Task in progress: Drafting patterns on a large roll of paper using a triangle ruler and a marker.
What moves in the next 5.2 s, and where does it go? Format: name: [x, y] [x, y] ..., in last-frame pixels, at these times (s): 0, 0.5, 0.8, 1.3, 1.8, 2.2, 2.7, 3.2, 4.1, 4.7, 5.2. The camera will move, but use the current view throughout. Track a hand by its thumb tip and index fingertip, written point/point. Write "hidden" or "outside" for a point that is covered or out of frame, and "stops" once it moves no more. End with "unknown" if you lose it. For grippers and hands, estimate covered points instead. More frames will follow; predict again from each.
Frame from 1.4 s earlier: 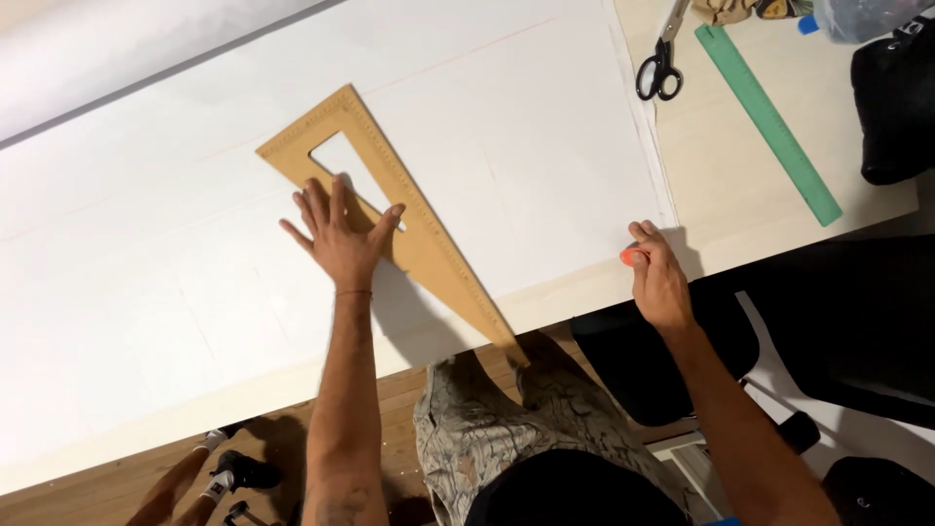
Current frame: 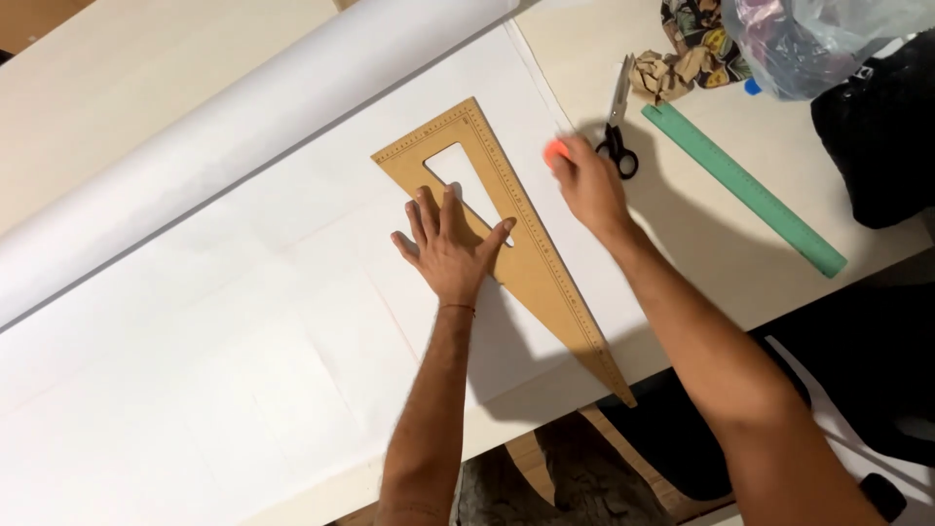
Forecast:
wooden triangle ruler: [507, 238] [511, 244] [505, 239] [494, 252] [410, 333] [406, 341] [416, 328] [492, 225] [502, 212] stops
round orange marking chalk: [557, 152] [488, 100] [551, 239] [699, 380] [659, 343] [680, 300] [647, 281] [642, 288] [593, 230] [560, 226] [494, 106]
left hand: [513, 222]/[449, 185] [516, 229]/[457, 193] [511, 228]/[450, 193] [495, 245]/[434, 209] [403, 344]/[338, 329] [501, 421]/[451, 378] [529, 401]/[493, 355] [573, 326]/[532, 255] [579, 319]/[543, 242] stops
right hand: [552, 157]/[559, 139] [486, 108]/[485, 95] [550, 247]/[547, 241] [679, 385]/[699, 368] [654, 348]/[669, 342] [687, 306]/[693, 295] [651, 285]/[654, 271] [643, 290]/[642, 279] [589, 234]/[595, 224] [552, 229]/[556, 220] [494, 110]/[496, 114]

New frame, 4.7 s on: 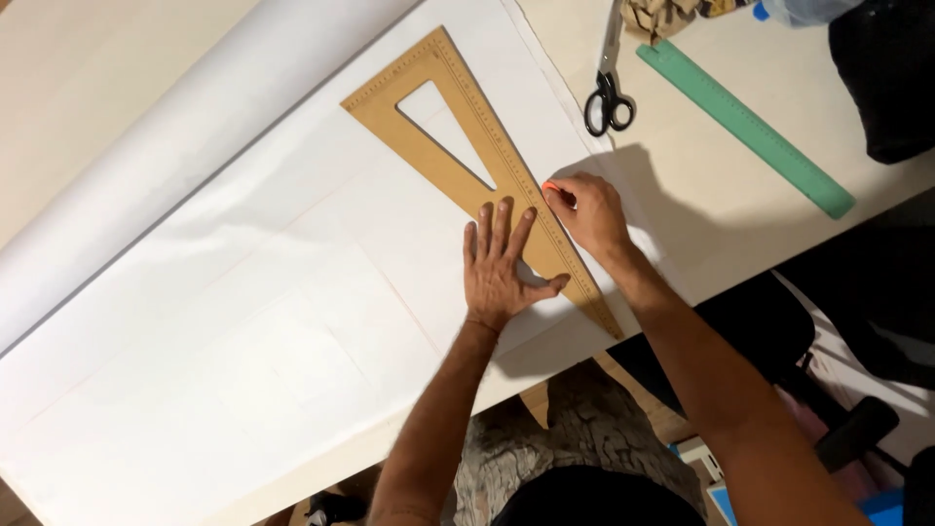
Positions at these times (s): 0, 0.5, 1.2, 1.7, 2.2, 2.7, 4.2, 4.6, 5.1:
wooden triangle ruler: [486, 181] [488, 182] [475, 207] [365, 293] [365, 293] [360, 314] [388, 267] [424, 95] [436, 19]
round orange marking chalk: [551, 187] [473, 59] [684, 279] [706, 229] [727, 184] stops
black-handled scissors: [606, 76] [606, 76] [606, 76] [606, 76] [603, 53] [646, 231] [762, 384] [664, 461] [569, 472]
left hand: [570, 283]/[533, 210] [568, 281]/[529, 211] [556, 307]/[514, 237] [449, 376]/[404, 359] [483, 409]/[471, 413] [523, 388]/[508, 387] [273, 380]/[291, 405] [296, 170]/[308, 203] [346, 109]/[292, 97]
right hand: [543, 190]/[546, 180] [475, 64]/[477, 68] [681, 276]/[685, 271] [673, 146]/[693, 128] [584, 83]/[614, 69] [647, 214]/[653, 213] [727, 367]/[717, 353] [650, 443]/[658, 415] [604, 473]/[580, 472]

